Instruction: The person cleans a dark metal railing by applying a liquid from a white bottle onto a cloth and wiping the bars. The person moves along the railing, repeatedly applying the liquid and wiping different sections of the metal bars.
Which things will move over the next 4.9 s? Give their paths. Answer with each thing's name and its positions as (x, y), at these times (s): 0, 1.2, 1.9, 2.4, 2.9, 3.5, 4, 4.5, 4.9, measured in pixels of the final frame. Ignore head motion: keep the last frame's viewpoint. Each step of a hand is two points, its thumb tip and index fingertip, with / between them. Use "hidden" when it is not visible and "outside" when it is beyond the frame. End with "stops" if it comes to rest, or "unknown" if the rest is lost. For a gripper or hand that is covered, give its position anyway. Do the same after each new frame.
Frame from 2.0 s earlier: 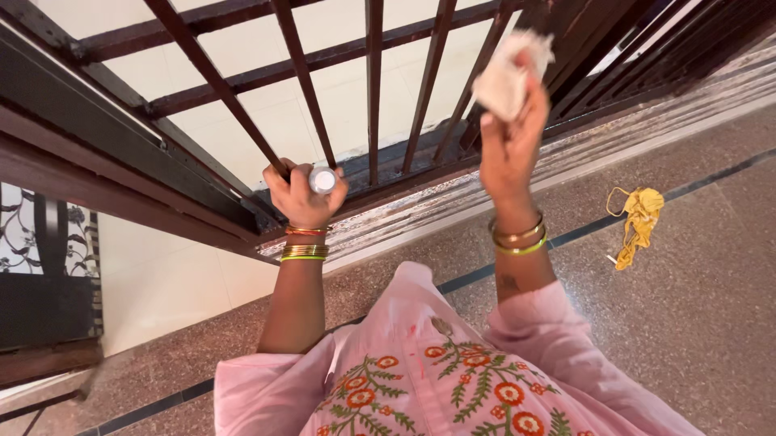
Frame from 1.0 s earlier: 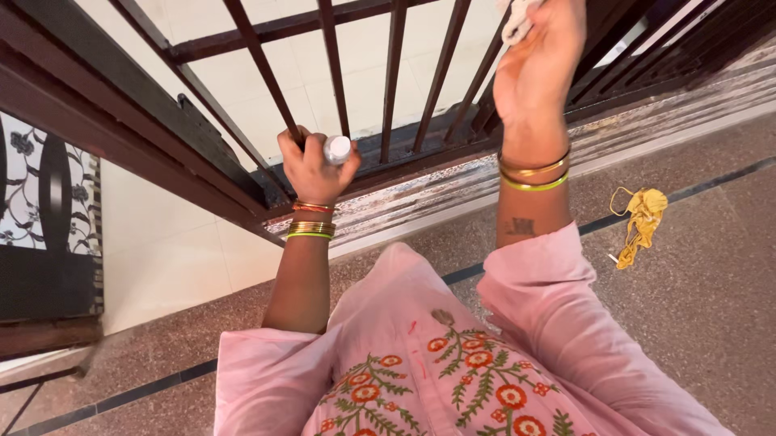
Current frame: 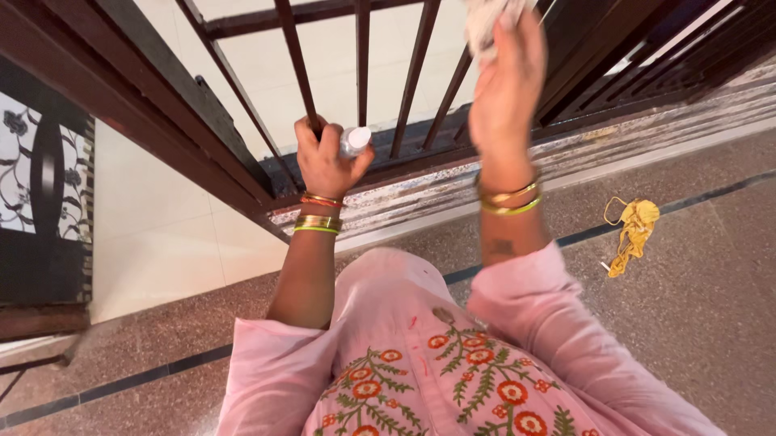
small white spray bottle: (355, 140) (355, 139) (344, 143) (324, 223) (284, 241) (280, 245) (242, 223) (244, 243) (237, 247)
crumpled white cloth: (490, 22) (386, 144) (381, 150) (377, 125) (336, 147) (326, 164) (298, 159) (286, 175) (288, 185)
left hand: (369, 142)/(339, 133) (362, 149)/(335, 135) (358, 149)/(331, 135) (342, 226)/(321, 210) (305, 244)/(278, 232) (302, 245)/(273, 232) (267, 220)/(232, 214) (266, 246)/(239, 233) (260, 249)/(232, 233)
right hand: (503, 35)/(497, 24) (379, 148)/(385, 143) (378, 155)/(384, 148) (366, 141)/(375, 114) (330, 149)/(340, 145) (323, 166)/(329, 159) (301, 171)/(303, 143) (278, 173)/(288, 165) (275, 94)/(291, 115)

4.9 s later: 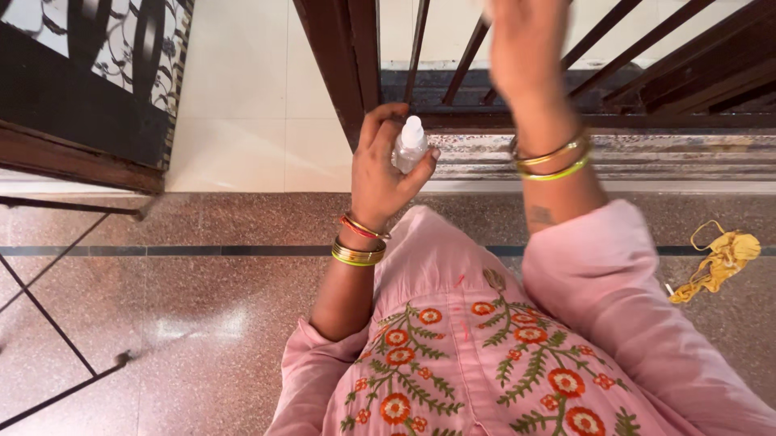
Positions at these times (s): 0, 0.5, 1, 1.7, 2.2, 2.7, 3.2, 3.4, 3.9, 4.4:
small white spray bottle: (410, 142) (395, 154) (383, 166) (368, 169) (378, 167) (391, 166) (386, 163) (394, 165) (433, 167) (447, 168)
crumpled white cloth: (455, 95) (456, 110) (450, 47) (458, 80) (463, 98) (482, 85) (473, 71) (471, 82) (477, 92) (482, 102)
left hand: (432, 150)/(408, 126) (419, 160)/(394, 133) (408, 171)/(383, 140) (389, 180)/(367, 153) (397, 179)/(381, 146) (410, 178)/(392, 154) (406, 173)/(390, 154) (413, 174)/(395, 152) (450, 177)/(438, 152) (467, 176)/(452, 154)
right hand: outside/(503, 11) (460, 122)/(467, 110) (443, 62)/(457, 35) outside/(512, 18) (459, 108)/(471, 92) (479, 105)/(498, 102) (442, 117)/(461, 81) (444, 143)/(468, 90) (453, 116)/(478, 68) (491, 126)/(485, 106)

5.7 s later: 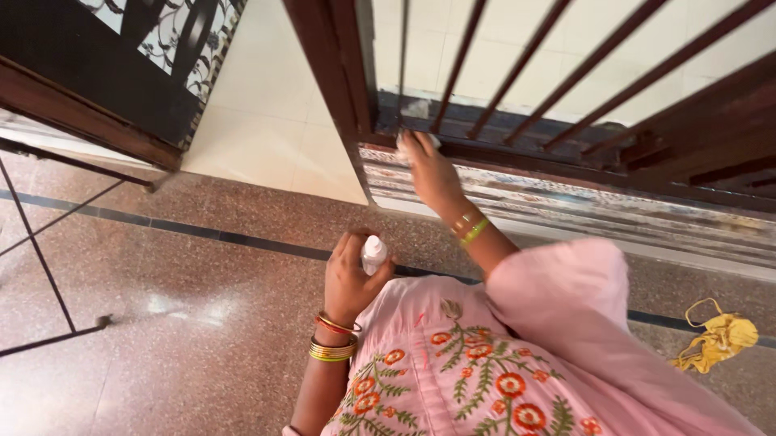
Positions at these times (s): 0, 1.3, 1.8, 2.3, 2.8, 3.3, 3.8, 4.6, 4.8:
small white spray bottle: (373, 254) (290, 232) (296, 229) (304, 228) (316, 231) (357, 213) (443, 232) (388, 231) (388, 234)
crumpled white cloth: (412, 145) (400, 157) (428, 78) (455, 16) (451, 25) (447, 33) outside (435, 151) (455, 179)
left hand: (391, 258)/(374, 238) (310, 238)/(295, 216) (315, 233)/(300, 211) (325, 232)/(311, 211) (337, 234)/(321, 214) (378, 220)/(363, 195) (463, 244)/(452, 216) (406, 242)/(393, 217) (405, 243)/(392, 220)
right hand: (414, 166)/(407, 135) (401, 163)/(402, 158) (414, 100)/(407, 81) (465, 19)/outside (426, 166)/(422, 145) (432, 98)/(439, 61) outside (440, 171)/(434, 153) (467, 192)/(467, 176)

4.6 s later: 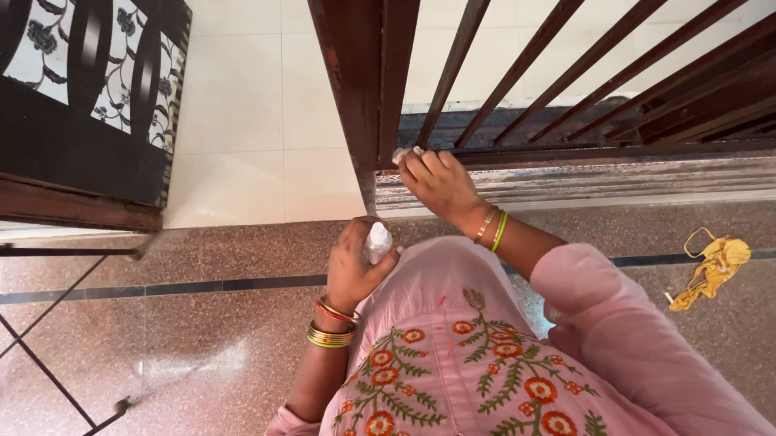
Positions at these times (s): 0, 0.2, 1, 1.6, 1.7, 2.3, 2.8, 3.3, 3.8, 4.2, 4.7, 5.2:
small white spray bottle: (378, 242) (379, 244) (429, 235) (478, 218) (484, 206) (561, 191) (547, 224) (560, 216) (545, 227) (552, 224) (562, 217) (576, 210)
crumpled white cloth: (405, 155) (430, 177) (499, 125) (513, 101) (528, 101) (619, 74) (613, 65) (570, 108) (594, 74) (585, 73) (631, 114) (630, 97)
left hand: (398, 248)/(380, 227) (397, 250)/(380, 230) (447, 242)/(432, 222) (494, 226)/(480, 204) (500, 215)/(487, 192) (579, 201)/(566, 179) (566, 228)/(551, 211) (577, 222)/(560, 200) (562, 233)/(546, 212) (570, 229)/(555, 208) (579, 225)/(566, 202) (592, 219)/(581, 195)
right hand: (414, 173)/(405, 158) (444, 187)/(440, 173) (475, 180)/(497, 140) (499, 165)/(510, 127) (509, 161)/(525, 125) (584, 141)/(620, 92) (574, 121)/(610, 65) (556, 153)/(572, 99) (565, 134)/(595, 77) (568, 134)/(588, 82) (604, 155)/(636, 110) (595, 145)/(628, 96)

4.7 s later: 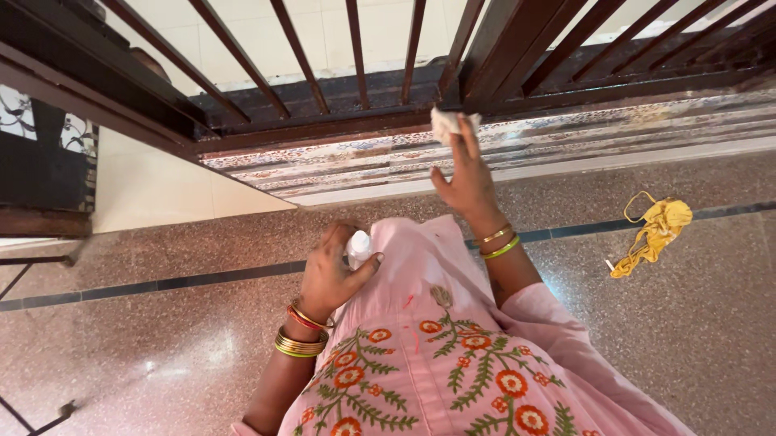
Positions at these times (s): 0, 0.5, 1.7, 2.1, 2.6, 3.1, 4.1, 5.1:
small white spray bottle: (358, 248) (372, 240) (368, 260) (356, 273) (338, 272) (282, 279) (236, 261) (310, 240)
crumpled white cloth: (452, 124) (453, 105) (464, 116) (452, 134) (438, 104) (441, 100) (275, 112) (425, 97)
left hand: (377, 256)/(362, 232) (390, 249)/(376, 223) (387, 266)/(370, 243) (377, 276)/(360, 256) (361, 273)/(342, 253) (304, 279)/(285, 262) (259, 264)/(241, 244) (330, 245)/(314, 225)
right hand: (433, 168)/(455, 120) (428, 157)/(449, 104) (433, 167)/(460, 120) (432, 191)/(446, 147) (416, 161)/(433, 116) (405, 144)/(440, 99) (265, 176)/(266, 118) (405, 148)/(420, 93)

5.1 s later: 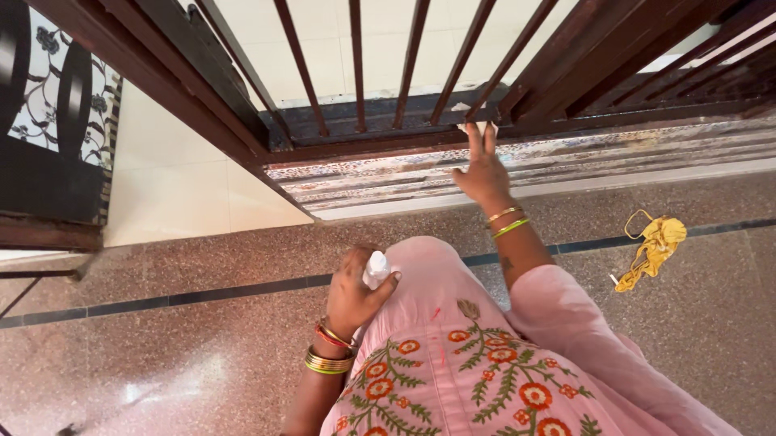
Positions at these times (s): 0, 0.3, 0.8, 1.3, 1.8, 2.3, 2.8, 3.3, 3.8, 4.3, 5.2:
small white spray bottle: (376, 269) (366, 269) (372, 262) (434, 255) (434, 254) (434, 257) (405, 266) (384, 277) (334, 290) (333, 279) (406, 258)
crumpled white cloth: (477, 124) (448, 121) (491, 135) (512, 123) (493, 97) (491, 101) (502, 146) (480, 112) (418, 115) (342, 148) (520, 138)
left hand: (395, 274)/(379, 253) (386, 271)/(369, 251) (390, 269)/(377, 248) (451, 265)/(438, 241) (451, 261)/(438, 237) (451, 264)/(437, 242) (424, 270)/(408, 251) (405, 282)/(387, 263) (355, 291)/(336, 274) (353, 283)/(336, 264) (425, 264)/(410, 243)
right hand: (454, 173)/(472, 120) (417, 170)/(441, 111) (464, 185)/(496, 136) (482, 171)/(506, 127) (478, 161)/(498, 120) (475, 151)/(493, 119) (474, 188)/(492, 149) (450, 165)/(474, 116) (388, 170)/(414, 115) (330, 196)/(320, 144) (493, 184)/(517, 137)

